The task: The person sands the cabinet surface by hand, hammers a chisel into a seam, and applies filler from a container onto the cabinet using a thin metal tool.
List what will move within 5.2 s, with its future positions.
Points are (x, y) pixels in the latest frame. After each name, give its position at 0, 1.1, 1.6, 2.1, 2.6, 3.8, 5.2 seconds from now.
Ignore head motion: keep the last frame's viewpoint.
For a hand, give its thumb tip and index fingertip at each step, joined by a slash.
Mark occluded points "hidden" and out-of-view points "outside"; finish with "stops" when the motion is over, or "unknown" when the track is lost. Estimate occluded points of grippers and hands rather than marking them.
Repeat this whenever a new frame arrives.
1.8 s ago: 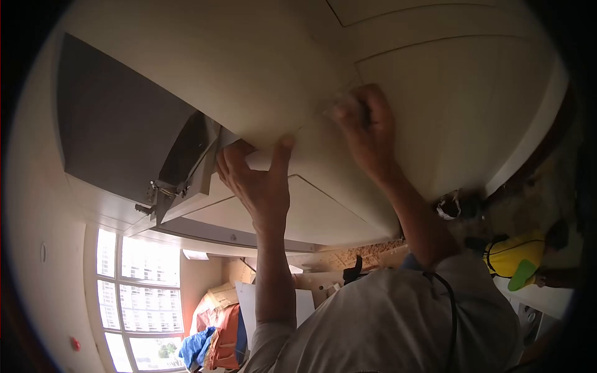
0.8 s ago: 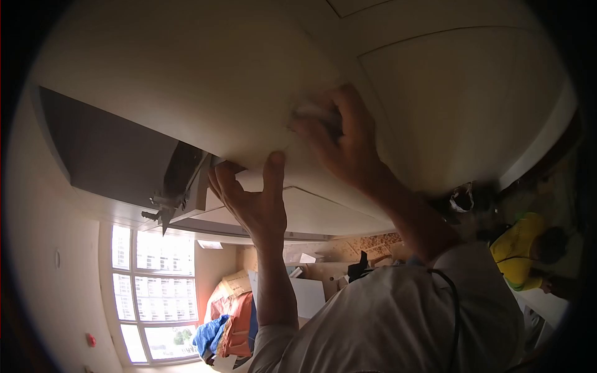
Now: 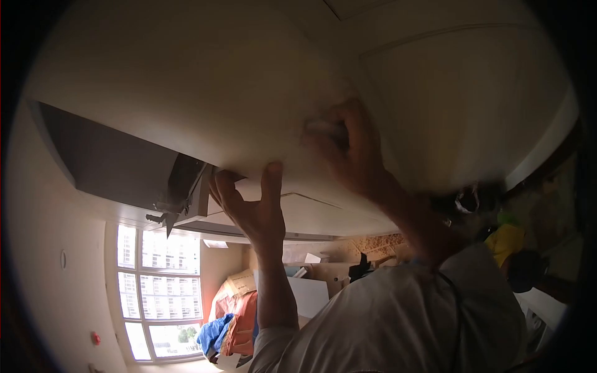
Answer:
folded gray sandpaper: (325, 131) (297, 129) (285, 132) (291, 127) (324, 109) (309, 113) (301, 98)
left hand: (274, 158)/(242, 160) (274, 162)/(241, 161) (274, 163)/(240, 162) (274, 164)/(241, 162) (280, 159)/(239, 158) (274, 156)/(225, 155) (278, 158)/(218, 155)
right hand: (301, 131)/(321, 106) (288, 147)/(304, 120) (280, 150)/(295, 121) (286, 147)/(299, 117) (314, 106)/(326, 83) (299, 125)/(304, 95) (296, 116)/(297, 83)

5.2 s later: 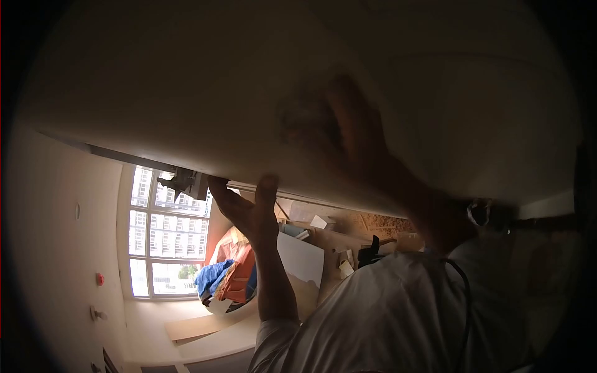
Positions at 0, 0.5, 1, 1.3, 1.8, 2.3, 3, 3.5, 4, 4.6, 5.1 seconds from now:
folded gray sandpaper: (303, 116) (300, 131) (294, 134) (314, 136) (325, 127) (307, 111) (307, 104) (305, 107) (298, 126) (295, 134) (283, 150)
left hand: (273, 170)/(218, 152) (269, 171)/(223, 154) (269, 171)/(224, 154) (269, 167)/(225, 155) (270, 162)/(228, 156) (268, 164)/(224, 154) (272, 165)/(225, 153) (268, 166)/(226, 156) (270, 167)/(220, 152) (259, 176)/(224, 152) (252, 174)/(232, 156)
right hand: (294, 135)/(302, 97) (289, 149)/(289, 109) (282, 157)/(284, 114) (292, 143)/(299, 104) (313, 131)/(328, 109) (296, 120)/(312, 87) (303, 115)/(314, 79) (298, 122)/(308, 86) (290, 137)/(305, 103) (280, 153)/(289, 114) (271, 168)/(281, 141)

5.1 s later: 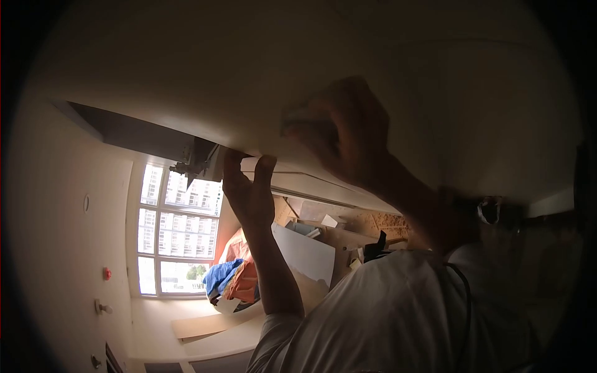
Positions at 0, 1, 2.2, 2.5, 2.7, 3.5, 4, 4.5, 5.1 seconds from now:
folded gray sandpaper: (306, 118) (291, 138) (267, 153) (274, 149) (262, 147) (268, 150) (269, 152) (392, 177) (381, 108)
left hand: (272, 150)/(251, 133) (273, 150)/(263, 146) (273, 159)/(246, 143) (274, 158)/(244, 144) (275, 158)/(243, 144) (275, 159)/(244, 144) (274, 159)/(244, 144) (262, 153)/(247, 144) (273, 149)/(256, 144)
right hand: (294, 137)/(304, 108) (284, 148)/(299, 130) (267, 152)/(260, 146) (272, 147)/(266, 144) (262, 143)/(254, 141) (265, 144)/(260, 145) (266, 143)/(260, 146) (385, 164)/(402, 165) (379, 85)/(381, 78)

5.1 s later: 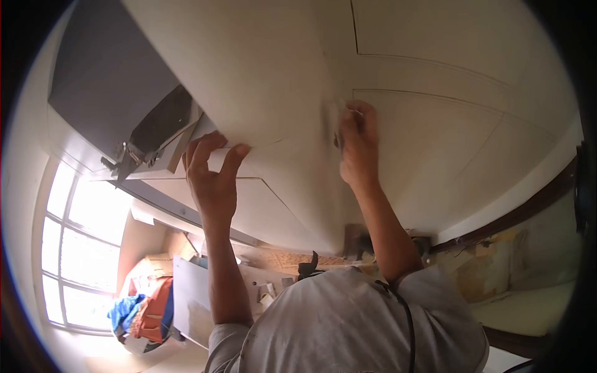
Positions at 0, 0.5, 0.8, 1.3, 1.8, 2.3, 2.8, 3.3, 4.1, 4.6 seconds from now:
folded gray sandpaper: (340, 129) (328, 115) (337, 128) (324, 127) (320, 110) (315, 110) (321, 92) (321, 71) (321, 65) (324, 79)
left hand: (245, 145)/(225, 139) (295, 170)/(284, 138) (291, 180)/(273, 142) (294, 181)/(271, 140) (294, 176)/(272, 139) (292, 185)/(261, 140) stops
right hand: (344, 110)/(344, 106) (330, 123)/(332, 101) (330, 140)/(335, 113) (320, 143)/(326, 113) (313, 124)/(324, 97) (316, 130)/(317, 98) (322, 101)/(319, 84) (320, 81)/(319, 67) (324, 76)/(320, 62) (328, 89)/(322, 76)

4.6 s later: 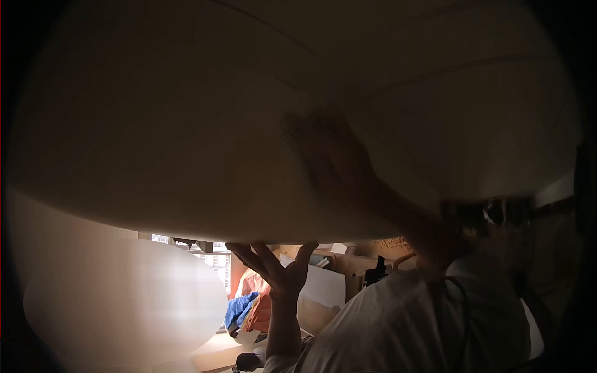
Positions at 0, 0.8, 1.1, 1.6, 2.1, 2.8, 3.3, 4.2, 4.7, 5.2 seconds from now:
folded gray sandpaper: (293, 128) (296, 123) (295, 117) (292, 134) (288, 100) (298, 207) (290, 163) (285, 207) (281, 189) (285, 200)
left hand: (314, 239)/(249, 231) (313, 239)/(247, 233) (314, 240)/(247, 232) (318, 235)/(251, 225) (313, 238)/(247, 229) (316, 247)/(251, 240) (301, 249)/(246, 239) (270, 228)/(232, 221) stops
right hand: (300, 141)/(291, 120) (302, 132)/(290, 114) (299, 133)/(290, 110) (304, 157)/(289, 136) (298, 120)/(284, 96) (295, 221)/(279, 197) (290, 193)/(295, 144) (296, 218)/(278, 202) (295, 201)/(276, 186) (295, 209)/(280, 196)

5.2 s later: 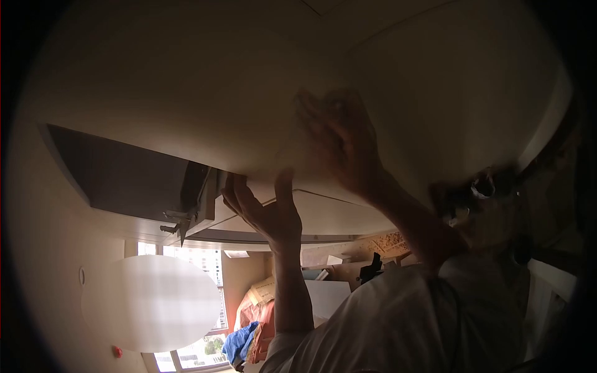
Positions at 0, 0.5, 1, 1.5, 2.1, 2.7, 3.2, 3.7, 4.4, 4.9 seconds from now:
folded gray sandpaper: (305, 105) (300, 127) (289, 147) (305, 111) (342, 88) (296, 135) (276, 157) (264, 174) (273, 170) (306, 113)
left hand: (285, 167)/(245, 161) (285, 167)/(247, 160) (284, 167)/(246, 158) (279, 170)/(242, 157) (259, 159)/(245, 160) (271, 200)/(247, 194) (310, 212)/(284, 203) (315, 219)/(286, 209) (296, 216)/(266, 207) (265, 167)/(252, 178)
right hand: (314, 122)/(302, 94) (311, 148)/(294, 121) (301, 167)/(286, 142) (310, 135)/(302, 105) (343, 101)/(334, 95) (321, 140)/(284, 144) (298, 152)/(269, 156) (290, 170)/(255, 173) (298, 168)/(259, 167) (327, 124)/(290, 105)

